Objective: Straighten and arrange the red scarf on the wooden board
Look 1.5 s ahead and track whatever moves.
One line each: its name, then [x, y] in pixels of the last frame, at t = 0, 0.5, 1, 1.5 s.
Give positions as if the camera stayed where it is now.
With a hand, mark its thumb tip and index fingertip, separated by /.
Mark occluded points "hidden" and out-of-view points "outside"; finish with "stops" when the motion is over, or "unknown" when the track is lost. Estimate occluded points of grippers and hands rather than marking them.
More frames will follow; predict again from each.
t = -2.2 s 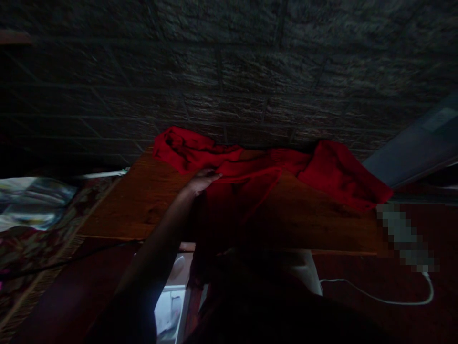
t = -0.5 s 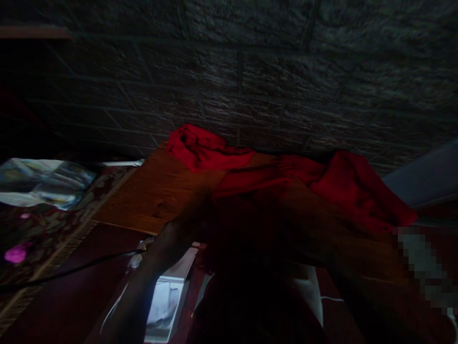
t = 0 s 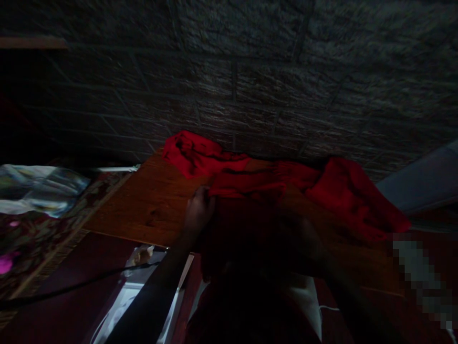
left hand: [213, 195]/[212, 190] [219, 193]/[211, 182] [211, 188]/[212, 176] [207, 189]/[205, 176]
right hand: [278, 225]/[270, 223] [275, 212]/[268, 208] [279, 186]/[280, 180] [278, 191]/[280, 187]

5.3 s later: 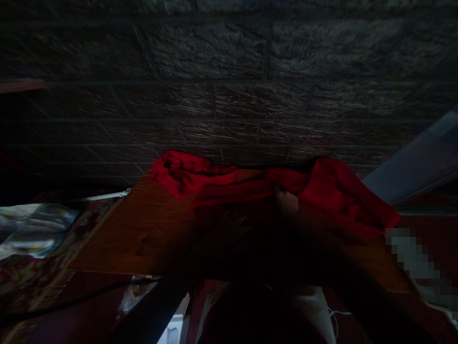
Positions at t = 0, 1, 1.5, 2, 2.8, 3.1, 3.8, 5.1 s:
red scarf: [236, 216] [239, 213] [237, 210] [235, 211] [246, 213] [239, 210] [236, 207] [234, 207]
left hand: [248, 240]/[252, 232] [206, 190]/[204, 198] [202, 180]/[201, 182] [202, 198]/[196, 202] [240, 227]/[242, 209] [239, 224]/[236, 200] [230, 224]/[232, 206] [224, 225]/[225, 205]
right hand: [275, 195]/[272, 188] [269, 180]/[268, 183] [268, 182]/[271, 175] [273, 194]/[273, 191] [228, 179]/[227, 172] [213, 178]/[219, 178] [210, 172]/[215, 172] [237, 218]/[235, 218]

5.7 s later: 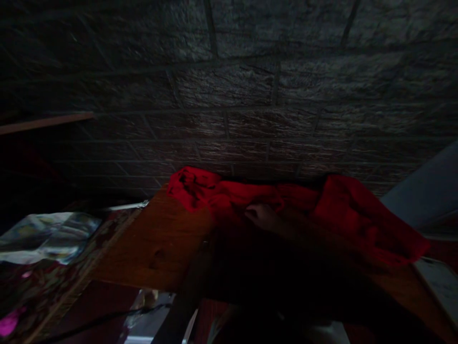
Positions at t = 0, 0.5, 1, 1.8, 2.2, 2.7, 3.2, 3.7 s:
red scarf: [247, 227] [246, 224] [246, 220] [246, 218] [245, 220] [245, 222] [246, 230] [246, 231]
left hand: [219, 255]/[218, 234] [215, 253]/[219, 240] [211, 200]/[212, 194] [219, 194]/[216, 194] [218, 195]/[214, 194] [220, 199]/[215, 198] [224, 212]/[221, 211] [221, 208]/[217, 204]
right hand: [247, 214]/[245, 214] [260, 206]/[257, 198] [281, 202]/[277, 194] [275, 195]/[276, 194] [252, 235]/[249, 217] [246, 254]/[232, 244] [271, 223]/[268, 206] [273, 217]/[271, 203]

